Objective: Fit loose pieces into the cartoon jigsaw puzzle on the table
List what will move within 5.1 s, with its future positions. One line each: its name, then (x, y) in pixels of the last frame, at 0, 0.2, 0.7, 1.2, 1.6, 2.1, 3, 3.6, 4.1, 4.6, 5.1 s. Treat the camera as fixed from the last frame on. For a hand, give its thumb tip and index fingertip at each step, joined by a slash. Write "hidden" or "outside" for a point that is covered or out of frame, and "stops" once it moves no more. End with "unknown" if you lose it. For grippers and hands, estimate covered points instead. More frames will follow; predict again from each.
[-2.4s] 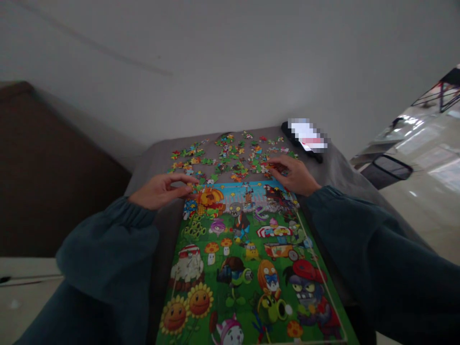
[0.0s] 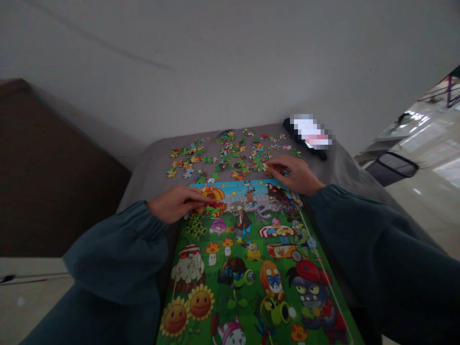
orange puzzle piece: (267, 166) (267, 166) (268, 165) (258, 195) (256, 195) (217, 194) (203, 200) (211, 196) stops
left hand: (205, 205)/(216, 204) (205, 204)/(215, 205) (207, 209)/(213, 196) (204, 208)/(192, 205) (202, 213)/(187, 204) (202, 215)/(184, 204) (202, 219)/(191, 210) (211, 202)/(202, 201) (211, 202)/(202, 202) (211, 199)/(202, 201) (211, 200)/(203, 198)
right hand: (271, 171)/(265, 166) (271, 172)/(265, 166) (271, 168)/(268, 163) (255, 192)/(256, 190) (255, 192)/(257, 191) (217, 191)/(218, 191) (207, 196)/(207, 197) (256, 162)/(250, 157) (256, 164)/(250, 161) stops

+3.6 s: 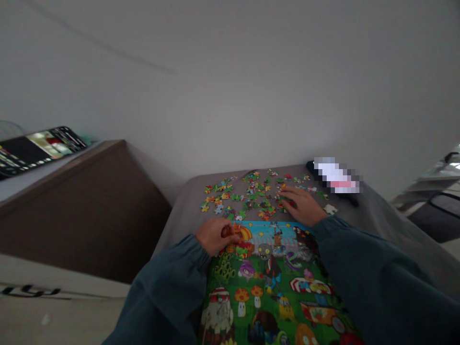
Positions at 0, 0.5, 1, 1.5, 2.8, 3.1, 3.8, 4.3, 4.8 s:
bunch of yellow sunflower puzzle pieces: hidden hidden hidden hidden (208, 191) (221, 193) (219, 188) (225, 185) (228, 179)
left hand: (240, 239)/(231, 236) (240, 240)/(231, 237) (240, 236)/(231, 237) (240, 237)/(232, 233) (213, 192)/(211, 192) (227, 195)/(227, 194) (226, 188)/(223, 185) (232, 186)/(231, 183) (234, 180)/(233, 177)

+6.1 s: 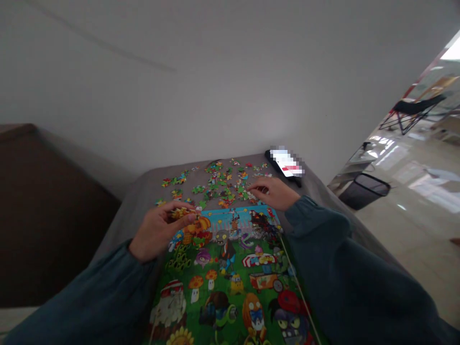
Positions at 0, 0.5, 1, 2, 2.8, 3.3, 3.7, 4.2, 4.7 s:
bunch of yellow sunflower puzzle pieces: (183, 214) (207, 237) (203, 228) (206, 226) (207, 228) (206, 234) (205, 228) stops
yellow and white puzzle piece: hidden hidden hidden hidden (238, 179) (218, 234) (223, 225) (222, 230) (221, 230)
left hand: (197, 215)/(194, 210) (217, 240)/(218, 240) (215, 232)/(213, 229) (220, 229)/(216, 228) (221, 232)/(217, 230) (220, 238)/(219, 236) (219, 231)/(215, 229) (218, 234)/(217, 236) (218, 233)/(214, 236)
right hand: (250, 192)/(246, 192) (216, 246)/(219, 247) (229, 183)/(228, 182) (224, 183)/(225, 178) (240, 184)/(241, 183) (217, 250)/(225, 247) (224, 231)/(223, 218) (218, 243)/(220, 231) (251, 198)/(249, 192)

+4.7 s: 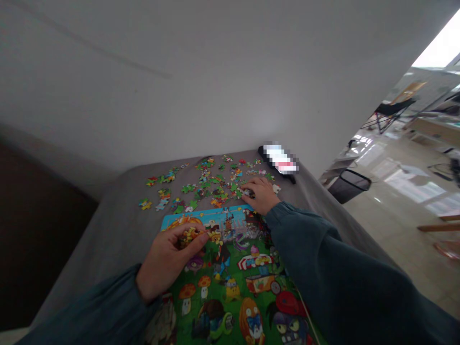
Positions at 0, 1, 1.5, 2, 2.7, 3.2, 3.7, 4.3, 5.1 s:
bunch of yellow sunflower puzzle pieces: (195, 235) (196, 235) (198, 235) (200, 231) (199, 234) (200, 234) (201, 236) (182, 214) (180, 211)
yellow and white puzzle piece: (214, 233) (215, 233) (216, 232) (219, 224) (216, 222) (216, 225) (216, 221) hidden hidden
left hand: (211, 236)/(206, 240) (211, 236)/(206, 239) (213, 237)/(209, 238) (213, 232)/(211, 235) (216, 236)/(212, 239) (214, 237)/(213, 237) (215, 238)/(212, 242) (187, 211)/(185, 224) (186, 209)/(180, 222)
right hand: (244, 196)/(242, 190) (258, 183)/(253, 182) (215, 239)/(216, 227) (210, 237)/(225, 235) (212, 236)/(208, 217) (212, 235)/(217, 230) (211, 231)/(218, 228) (251, 175)/(250, 169) (222, 222)/(213, 214)

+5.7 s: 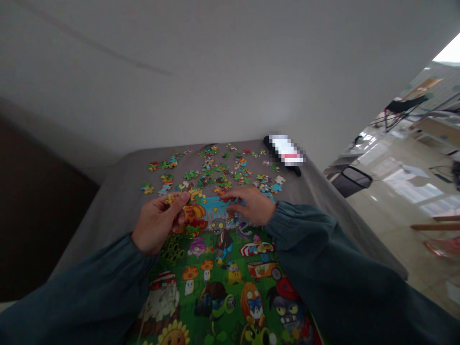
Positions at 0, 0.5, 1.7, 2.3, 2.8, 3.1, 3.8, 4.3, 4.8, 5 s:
bunch of yellow sunflower puzzle pieces: (185, 196) (187, 197) (187, 199) (188, 198) (188, 199) (188, 199) (189, 200) (196, 206) (201, 215) (202, 215)
blue and brown puzzle piece: (225, 197) (233, 200) (233, 204) (233, 205) (233, 206) (232, 204) (233, 206) hidden hidden hidden
left hand: (191, 195)/(185, 208) (192, 197)/(188, 207) (192, 197)/(188, 209) (192, 198)/(184, 215) (193, 199)/(183, 216) (193, 199)/(183, 217) (194, 199)/(186, 214) (202, 204)/(200, 215) (211, 216)/(207, 226) (212, 217)/(206, 227)
right hand: (228, 209)/(220, 202) (230, 215)/(229, 216) (232, 221)/(233, 221) (231, 221)/(232, 220) (233, 223)/(233, 219) (233, 221)/(230, 216) (233, 224)/(232, 219) (219, 217)/(219, 207) (219, 205)/(224, 206) (218, 204)/(224, 206)

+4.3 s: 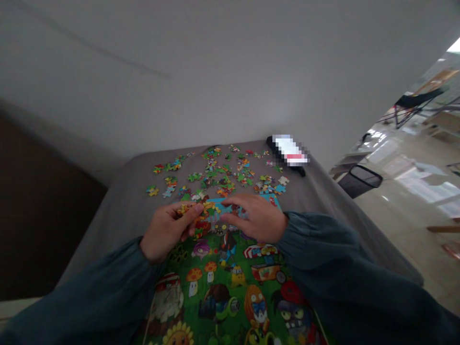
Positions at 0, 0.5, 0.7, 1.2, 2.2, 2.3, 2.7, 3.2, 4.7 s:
bunch of yellow sunflower puzzle pieces: (198, 208) (203, 217) (204, 217) (206, 218) (206, 219) (206, 218) (204, 220) (207, 223) (212, 223)
left hand: (204, 206)/(202, 216) (214, 218)/(210, 228) (214, 219)/(209, 229) (216, 220)/(212, 224) (211, 213)/(212, 207) (210, 212)/(211, 206) (207, 207)/(207, 212) (208, 210)/(213, 214) (222, 229)/(214, 242)
right hand: (221, 218)/(222, 209) (221, 206)/(226, 208) (220, 206)/(226, 207) (217, 209)/(224, 209) (216, 213)/(226, 209) (218, 210)/(227, 207) (217, 219)/(219, 214) (217, 221)/(218, 221) (215, 216)/(222, 214)

